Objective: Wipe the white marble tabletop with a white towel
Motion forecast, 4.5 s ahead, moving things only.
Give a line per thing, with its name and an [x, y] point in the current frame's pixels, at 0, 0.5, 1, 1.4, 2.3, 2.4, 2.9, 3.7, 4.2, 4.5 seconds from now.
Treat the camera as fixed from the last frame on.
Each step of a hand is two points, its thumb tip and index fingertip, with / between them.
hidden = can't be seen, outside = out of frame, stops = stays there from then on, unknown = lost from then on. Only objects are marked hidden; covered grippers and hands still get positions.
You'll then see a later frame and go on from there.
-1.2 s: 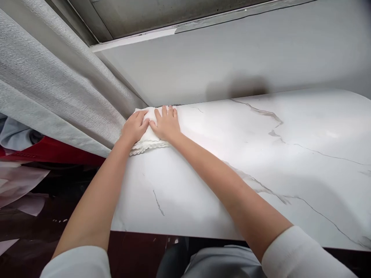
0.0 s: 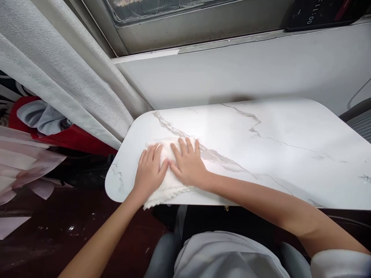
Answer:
white towel: [168, 171] [174, 194] [191, 161] [190, 125] [210, 118] [212, 122] [228, 160] [249, 172] [230, 127] [228, 117]
left hand: [165, 160]/[164, 145] [171, 183]/[169, 161] [190, 150]/[189, 137] [188, 116]/[187, 110] [208, 110]/[205, 105] [211, 113]/[207, 107] [228, 149]/[218, 135] [263, 168]/[263, 144] [230, 115]/[225, 109] [228, 105]/[224, 101]
right hand: [169, 161]/[171, 144] [176, 190]/[175, 165] [194, 156]/[195, 139] [192, 120]/[192, 110] [214, 113]/[212, 105] [216, 116]/[214, 108] [234, 154]/[228, 139] [262, 161]/[251, 144] [235, 116]/[231, 109] [234, 106]/[230, 101]

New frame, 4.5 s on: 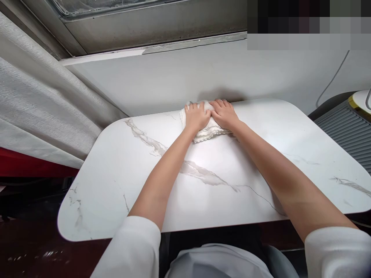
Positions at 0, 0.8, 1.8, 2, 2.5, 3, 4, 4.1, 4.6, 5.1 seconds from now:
white towel: [209, 121] [223, 119] [256, 204] [274, 197] [248, 149] [233, 118] [254, 127] [256, 129] [293, 190] [325, 200]
left hand: [207, 110]/[203, 105] [224, 108]/[219, 104] [268, 198]/[257, 169] [288, 194]/[277, 165] [256, 141]/[253, 127] [234, 108]/[232, 100] [260, 119]/[254, 110] [262, 121]/[255, 111] [307, 186]/[292, 159] [350, 199]/[335, 169]
right hand: [212, 111]/[209, 104] [230, 108]/[226, 102] [267, 190]/[258, 166] [287, 183]/[276, 162] [258, 138]/[251, 126] [238, 107]/[234, 100] [265, 120]/[259, 110] [265, 120]/[259, 110] [306, 182]/[296, 157] [353, 194]/[334, 166]

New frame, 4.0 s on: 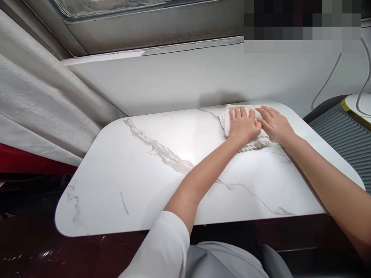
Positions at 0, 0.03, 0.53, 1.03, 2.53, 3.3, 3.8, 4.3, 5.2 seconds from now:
white towel: [249, 127] [250, 130] [283, 189] [313, 198] [264, 116] [266, 118] [299, 152] [312, 188] [277, 185]
left hand: [255, 120]/[249, 111] [256, 122]/[250, 113] [296, 185]/[283, 159] [336, 197]/[322, 168] [272, 107]/[268, 102] [273, 110]/[268, 104] [313, 145]/[301, 130] [332, 190]/[322, 165] [289, 184]/[283, 160]
right hand: [259, 121]/[254, 112] [259, 121]/[254, 112] [296, 181]/[287, 157] [339, 192]/[323, 166] [273, 105]/[268, 98] [275, 108]/[270, 99] [311, 140]/[303, 126] [329, 185]/[331, 158] [290, 172]/[283, 153]

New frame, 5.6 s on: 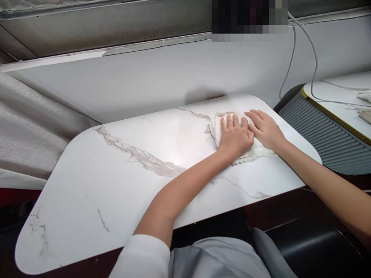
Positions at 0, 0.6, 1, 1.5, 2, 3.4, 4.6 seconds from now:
white towel: [241, 138] [228, 115] [219, 113] [207, 116] [215, 137] [201, 151] [181, 122]
left hand: [247, 130]/[243, 119] [232, 107]/[230, 102] [221, 104]/[221, 99] [210, 107]/[209, 100] [219, 129]/[215, 118] [201, 138]/[199, 127] [175, 114]/[176, 107]
right hand: [249, 124]/[242, 115] [235, 104]/[230, 98] [225, 101]/[222, 96] [213, 104]/[210, 98] [221, 124]/[217, 115] [206, 137]/[205, 125] [183, 112]/[182, 105]

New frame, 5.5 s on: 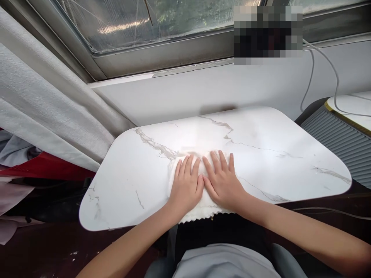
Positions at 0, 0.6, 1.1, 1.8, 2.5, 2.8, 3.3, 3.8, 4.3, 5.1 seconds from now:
white towel: [201, 185] [181, 181] [184, 134] [169, 129] [157, 164] [142, 200] [141, 176] [151, 141] [142, 140] [126, 180]
left hand: [200, 174]/[202, 159] [179, 168]/[182, 155] [182, 127]/[186, 122] [166, 122]/[169, 118] [154, 157]/[159, 148] [138, 190]/[145, 175] [139, 163]/[143, 153] [148, 134]/[150, 128] [142, 132]/[145, 126] [123, 167]/[128, 155]
right hand: [203, 177]/[202, 158] [183, 171]/[179, 155] [186, 129]/[186, 121] [171, 122]/[172, 117] [157, 164]/[159, 148] [130, 214]/[139, 182] [134, 182]/[140, 159] [153, 136]/[155, 127] [146, 136]/[150, 126] [127, 176]/[133, 158]

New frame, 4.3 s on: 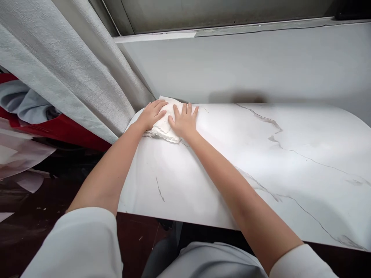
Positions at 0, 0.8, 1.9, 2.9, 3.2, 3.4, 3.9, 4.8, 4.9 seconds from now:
white towel: [165, 120] [146, 162] [142, 151] [157, 119] [155, 120] [154, 126] [139, 156] [148, 193] [150, 182]
left hand: [167, 111]/[169, 105] [144, 147]/[149, 135] [138, 139]/[140, 129] [151, 107]/[150, 101] [151, 109]/[149, 104] [149, 114]/[147, 108] [129, 146]/[130, 135] [137, 179]/[140, 156] [142, 168]/[145, 148]
right hand: [171, 116]/[176, 105] [148, 160]/[156, 140] [139, 141]/[142, 130] [156, 110]/[158, 106] [155, 113]/[159, 108] [153, 120]/[157, 112] [136, 152]/[140, 137] [142, 186]/[143, 164] [146, 174]/[147, 157]

